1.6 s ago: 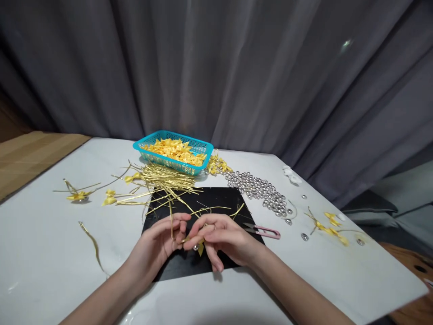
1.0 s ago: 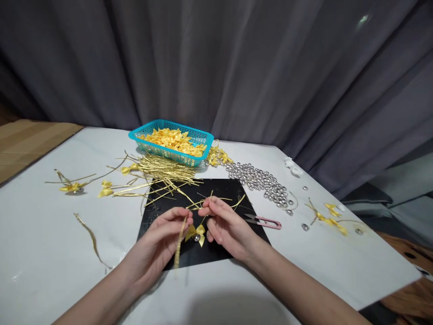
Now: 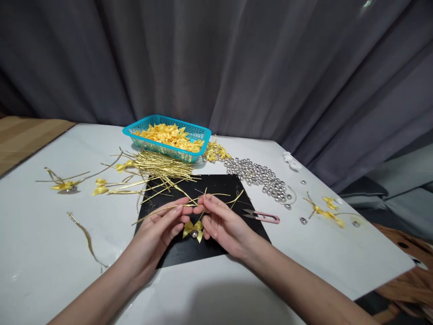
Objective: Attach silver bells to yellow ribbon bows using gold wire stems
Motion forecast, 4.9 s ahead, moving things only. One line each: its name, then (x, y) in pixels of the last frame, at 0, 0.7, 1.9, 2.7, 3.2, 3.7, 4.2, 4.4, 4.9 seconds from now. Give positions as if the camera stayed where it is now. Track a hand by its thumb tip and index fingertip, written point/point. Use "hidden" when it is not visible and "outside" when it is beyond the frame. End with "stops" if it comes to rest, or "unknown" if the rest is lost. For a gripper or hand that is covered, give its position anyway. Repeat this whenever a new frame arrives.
gold wire stem: (166, 209) (182, 215) (191, 203) (192, 205) (199, 221) (191, 220) stops
left hand: (180, 208)/(185, 198) (179, 213)/(171, 231) (182, 213)/(186, 205) (187, 205)/(187, 221) (198, 219)/(196, 234) (193, 215)/(185, 232) (194, 217)/(192, 226) (195, 218)/(192, 231) (199, 219)/(193, 237)
right hand: (204, 199)/(201, 203) (203, 199)/(202, 205) (204, 202)/(202, 208) (201, 205)/(200, 210) (201, 217)/(204, 226) (191, 221)/(197, 229) (187, 222)/(194, 227) (186, 227)/(195, 230) (189, 228)/(197, 230)

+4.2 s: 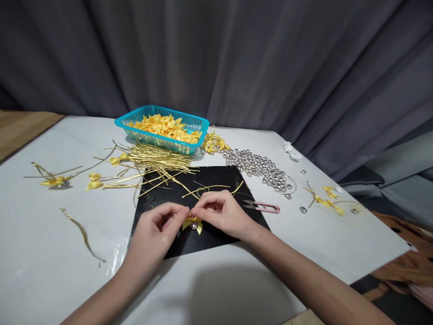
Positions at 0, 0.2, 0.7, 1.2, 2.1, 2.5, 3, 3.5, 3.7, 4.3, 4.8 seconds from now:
yellow ribbon bow with silver bell: (193, 224) (193, 224) (193, 224) (193, 224) (193, 224) (198, 223) (198, 216) (204, 217) (198, 216) (195, 210) (196, 209)
gold wire stem: (190, 213) (191, 214) (192, 215) (192, 210) (192, 208) (210, 206) (208, 221) (210, 225) (211, 227) (210, 217) (198, 215)
left hand: (193, 209)/(191, 219) (194, 210)/(191, 223) (198, 211)/(193, 229) (197, 207)/(193, 218) (190, 208)/(190, 209) (193, 218)/(188, 223) (197, 214)/(190, 211) (200, 213)/(198, 212) (198, 209)/(195, 209) (192, 209)/(188, 203) (192, 207)/(187, 207)
right hand: (186, 214)/(193, 219) (185, 220)/(195, 222) (188, 221)/(196, 222) (190, 210)/(196, 214) (190, 211)/(198, 209) (211, 209)/(218, 207) (211, 224)/(214, 224) (196, 215)/(203, 212) (213, 215)/(213, 215) (211, 212)/(213, 213) (202, 212)/(207, 215)

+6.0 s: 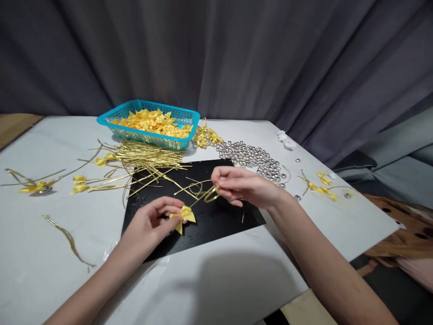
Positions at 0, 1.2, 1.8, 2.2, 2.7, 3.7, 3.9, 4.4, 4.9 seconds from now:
yellow ribbon bow with silver bell: (183, 218) (186, 219) (188, 221) (188, 226) (187, 228) (192, 225) stops
gold wire stem: (211, 194) (188, 235) hidden hidden hidden hidden hidden hidden (193, 235)
left hand: (189, 216)/(184, 209) (196, 221)/(193, 212) (193, 219)/(191, 213) (195, 225)/(194, 221) (196, 229)/(187, 222) (199, 224)/(191, 229) (198, 224)/(191, 232) (199, 226)/(192, 231) (194, 225)/(187, 231)
right hand: (216, 184)/(220, 187) (187, 221)/(190, 221) (191, 217)/(193, 219) (196, 222)/(196, 226) (195, 224)/(196, 228) (192, 219)/(195, 222) (193, 228)/(194, 223) (194, 229)/(196, 225) (186, 206)/(185, 218)

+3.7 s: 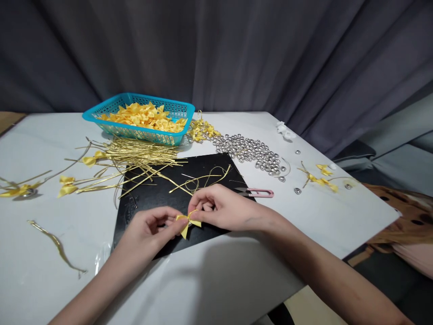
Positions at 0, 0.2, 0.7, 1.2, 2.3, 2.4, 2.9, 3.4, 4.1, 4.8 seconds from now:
yellow ribbon bow with silver bell: (187, 224) (188, 225) (188, 226) (188, 224) (189, 228) (188, 228) (188, 228) (183, 226) (191, 229) (179, 213)
gold wire stem: hidden hidden hidden (189, 234) hidden hidden hidden (185, 239) (191, 240) (173, 229)
needle with thin gold thread: hidden hidden hidden hidden hidden hidden hidden hidden (193, 182) (219, 222)
left hand: (194, 223)/(187, 228) (194, 223)/(187, 231) (194, 225)/(188, 230) (190, 224)/(183, 230) (193, 225)/(186, 233) (192, 225)/(186, 233) (194, 224)/(186, 233) (183, 218)/(181, 225) (196, 224)/(187, 234) (179, 210)/(174, 222)
right hand: (188, 218)/(191, 220) (189, 227)/(190, 222) (190, 228)/(192, 224) (181, 204)/(181, 217) (192, 224)/(192, 226) (191, 225)/(192, 226) (190, 224)/(192, 222) (187, 213)/(192, 232) (191, 167)/(198, 179) (232, 221)/(239, 239)

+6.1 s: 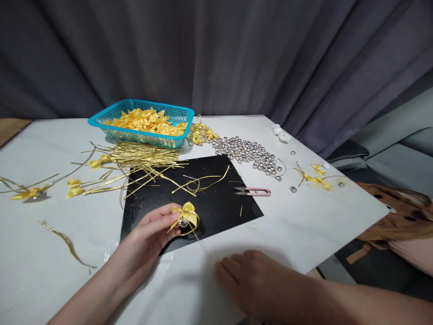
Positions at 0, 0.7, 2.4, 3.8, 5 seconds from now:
yellow ribbon bow with silver bell: (185, 215) (177, 209) (160, 193) (176, 206) (175, 204)
gold wire stem: (187, 232) (186, 224) (163, 205) (177, 218) (178, 220)
needle with thin gold thread: (204, 250) (206, 245) (216, 243) (264, 226) (186, 215)
left hand: (181, 213)/(181, 210) (174, 211)/(172, 207) (163, 192)/(159, 197) (179, 202)/(173, 209) (180, 204)/(175, 212)
right hand: (227, 283)/(223, 283) (236, 279)/(232, 279) (277, 288)/(256, 288) (295, 193)/(303, 209) (182, 208)/(177, 219)

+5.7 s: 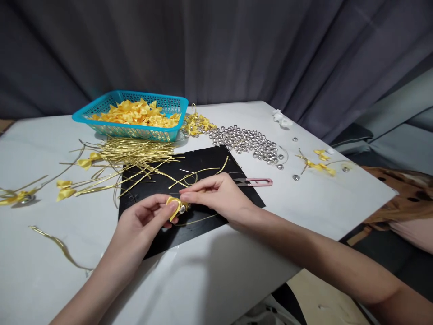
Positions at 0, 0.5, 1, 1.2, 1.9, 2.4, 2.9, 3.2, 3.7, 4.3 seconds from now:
yellow ribbon bow with silver bell: (177, 209) (185, 211) (185, 215) (189, 219) (186, 225) (190, 225) (192, 210) (197, 207) (195, 206) (193, 211)
gold wire stem: hidden hidden hidden hidden hidden hidden (187, 223) (184, 206) (176, 210) (185, 218)
needle with thin gold thread: (189, 200) (186, 184) (184, 183) (182, 182) (173, 195) (173, 192) (185, 180) stops
left hand: (182, 202)/(178, 207) (188, 207)/(183, 214) (194, 212)/(188, 218) (196, 216)/(189, 223) (193, 220)/(191, 223) (188, 216)/(188, 222) (169, 211)/(173, 205) (179, 204)/(180, 199) (178, 197)/(170, 196) (184, 202)/(181, 203)
right hand: (179, 202)/(179, 194) (189, 184)/(192, 193) (186, 185)/(190, 192) (183, 185)/(187, 190) (173, 200)/(177, 202) (177, 196)/(185, 198) (188, 180)/(193, 186) (189, 178)/(196, 184) (190, 178)/(197, 185) (188, 183)/(194, 188)

